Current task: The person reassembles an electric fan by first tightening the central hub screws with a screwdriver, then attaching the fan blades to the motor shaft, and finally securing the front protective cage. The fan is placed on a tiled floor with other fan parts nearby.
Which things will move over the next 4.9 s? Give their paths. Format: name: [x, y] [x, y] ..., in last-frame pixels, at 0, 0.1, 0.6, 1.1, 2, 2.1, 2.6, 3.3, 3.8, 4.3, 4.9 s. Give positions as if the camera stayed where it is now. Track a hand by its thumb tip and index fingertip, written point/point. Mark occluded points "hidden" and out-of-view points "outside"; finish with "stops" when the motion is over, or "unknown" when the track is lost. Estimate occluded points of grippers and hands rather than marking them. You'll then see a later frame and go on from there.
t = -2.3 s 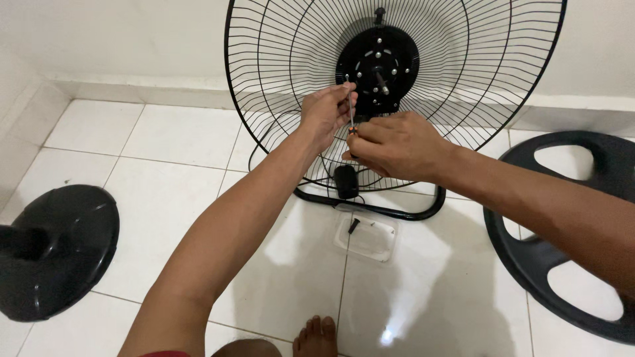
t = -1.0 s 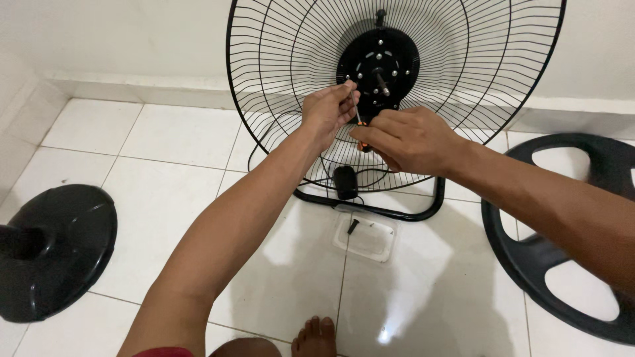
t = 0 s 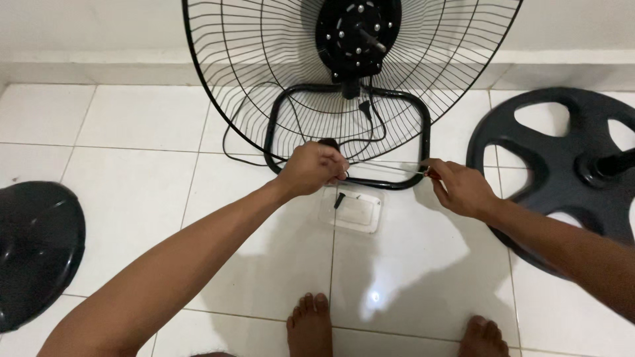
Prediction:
orange-handled screwdriver: [402, 167] [412, 184] [423, 191] [440, 198] [474, 210] stops
clear plastic container with a black bolt: [352, 209] [352, 209] [352, 209] [394, 217] [509, 155] stops
left hand: [345, 167]/[345, 170] [351, 175]/[351, 180] [350, 204]/[346, 195] [363, 189]/[357, 186] [412, 203]/[409, 197] [412, 202]/[409, 196] [422, 205]/[415, 201] [630, 192]/[617, 185] outside outside outside
right hand: [436, 183]/[427, 166] [446, 190]/[438, 174] [411, 217]/[419, 197] [428, 197]/[424, 180] [545, 171]/[561, 164] [546, 173]/[565, 165] [536, 183]/[556, 167] outside outside outside outside

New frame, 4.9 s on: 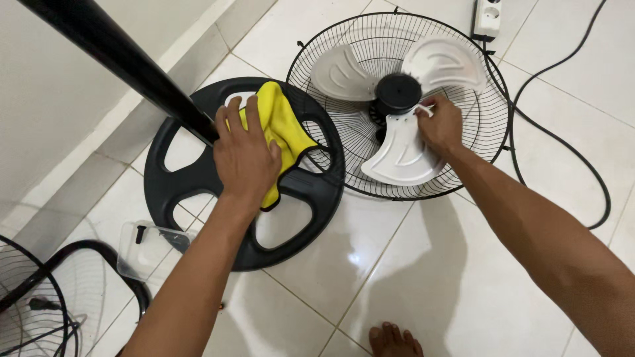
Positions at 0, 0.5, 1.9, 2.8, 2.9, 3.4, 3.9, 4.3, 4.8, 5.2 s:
yellow cloth: [278, 134] [258, 162] stops
silver three-blade fan propeller: [398, 93] [401, 68] [185, 149] outside outside outside outside outside outside outside
small round black knob: hidden hidden [366, 136] [32, 265] [29, 279] outside outside outside outside outside
left hand: [273, 145]/[251, 101] [288, 90]/[268, 91] outside outside outside outside outside unknown
right hand: [415, 109]/[425, 101] [421, 93]/[432, 97] [376, 148]/[362, 131] [42, 318]/[50, 273] [34, 326]/[52, 284] outside/[11, 319] outside outside outside outside

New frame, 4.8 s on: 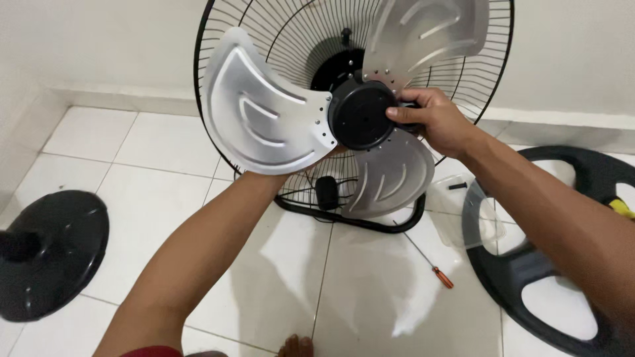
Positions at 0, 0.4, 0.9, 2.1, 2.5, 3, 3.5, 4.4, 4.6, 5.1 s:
silver three-blade fan propeller: [362, 114] [364, 112] [386, 101] [377, 107] [374, 111] [375, 110] [375, 106] [369, 110] stops
small round black knob: [409, 113] [422, 119] [412, 129] [398, 131] [400, 127] [399, 127] [402, 123] [395, 130] [396, 130] [385, 138]
left hand: [291, 90]/[334, 92] [309, 92]/[337, 95] [346, 100]/[358, 102] [335, 96]/[348, 100] [330, 84]/[346, 88] [330, 82]/[346, 85] [330, 80]/[348, 85] [324, 81]/[344, 86] [324, 81]/[344, 87] [331, 109]/[347, 118]
right hand: [390, 111]/[382, 109] [390, 109]/[384, 111] [415, 100]/[399, 103] [396, 112]/[386, 107] [397, 112]/[388, 107] [399, 112]/[391, 105] [400, 109]/[394, 103] [391, 116]/[386, 109] [389, 116]/[386, 109] [384, 120]/[380, 117]

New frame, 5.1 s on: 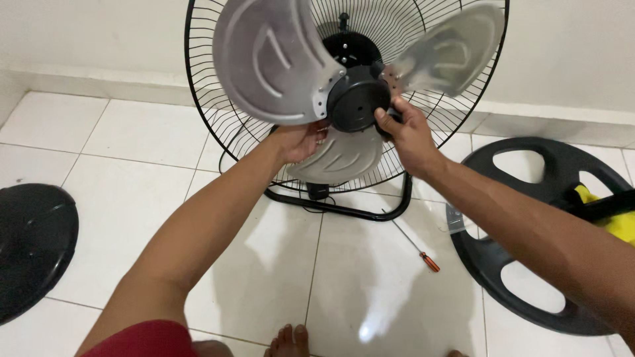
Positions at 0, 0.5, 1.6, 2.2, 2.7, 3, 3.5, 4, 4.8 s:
silver three-blade fan propeller: [358, 101] [357, 97] [357, 91] [362, 89] stops
small round black knob: [390, 122] [388, 123] hidden hidden [355, 185] stops
left hand: [323, 101]/[339, 111] [339, 119]/[327, 111] [349, 114]/[333, 117] [344, 114]/[324, 92] [326, 68]/[343, 77] [330, 69]/[344, 73] [331, 54]/[354, 76] [304, 81]/[297, 63] [341, 127]/[363, 52]
right hand: [377, 111]/[372, 108] [369, 112]/[372, 117] [367, 117]/[378, 66] [402, 181]/[396, 166] [365, 127]/[373, 74] [355, 123]/[368, 60] [352, 121]/[378, 62] [357, 123]/[385, 66] [384, 108]/[391, 82]

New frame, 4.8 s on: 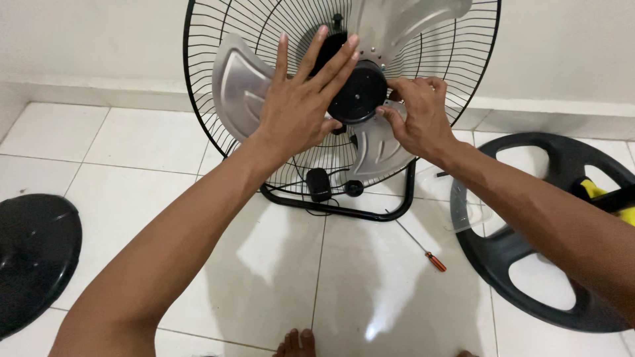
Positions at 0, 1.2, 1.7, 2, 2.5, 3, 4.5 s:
left hand: [336, 131]/[356, 54] [350, 101]/[339, 67] [344, 105]/[350, 76] [344, 100]/[348, 78] [340, 102]/[346, 77] [345, 112]/[352, 95] [333, 160]/[340, 164]
right hand: [380, 110]/[386, 83] [374, 114]/[384, 82] [380, 103]/[386, 78] [381, 100]/[385, 73] [348, 139]/[363, 63] [363, 129]/[352, 69] [377, 113]/[392, 78]

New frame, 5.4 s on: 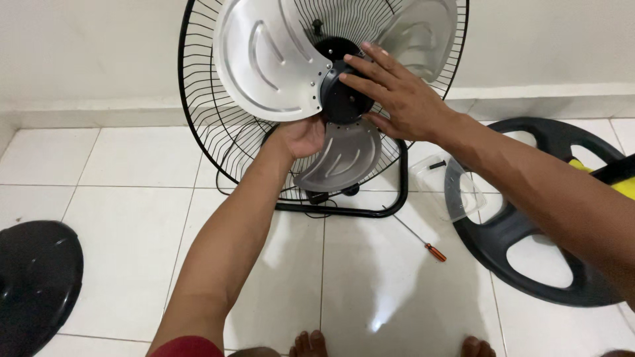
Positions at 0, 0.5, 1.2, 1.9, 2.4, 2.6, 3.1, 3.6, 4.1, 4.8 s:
silver three-blade fan propeller: [347, 93] [350, 94] [350, 95] [365, 99] [353, 99] [353, 99] [347, 97] [350, 100] [353, 95] [347, 94]
black fan body with rear wire cage and stand: [331, 69] [331, 69] [331, 69] [335, 79] [334, 78] [334, 78] [323, 81] [325, 83] [328, 74] [324, 73]
left hand: [323, 93]/[340, 94] [323, 93]/[338, 89] [318, 89]/[334, 86] [330, 102]/[337, 98] [301, 162]/[297, 166] [173, 59]/[84, 5] [210, 30]/[217, 20] [198, 29]/[206, 22] [205, 33]/[209, 12] [216, 31]/[218, 12]
right hand: [366, 118]/[342, 77] [364, 127]/[339, 82] [361, 127]/[340, 85] [369, 126]/[360, 77] [381, 126]/[393, 67] [385, 85]/[406, 25] [356, 11]/outside [366, 137]/[363, 138] [347, 134]/[391, 72] [332, 128]/[363, 63]

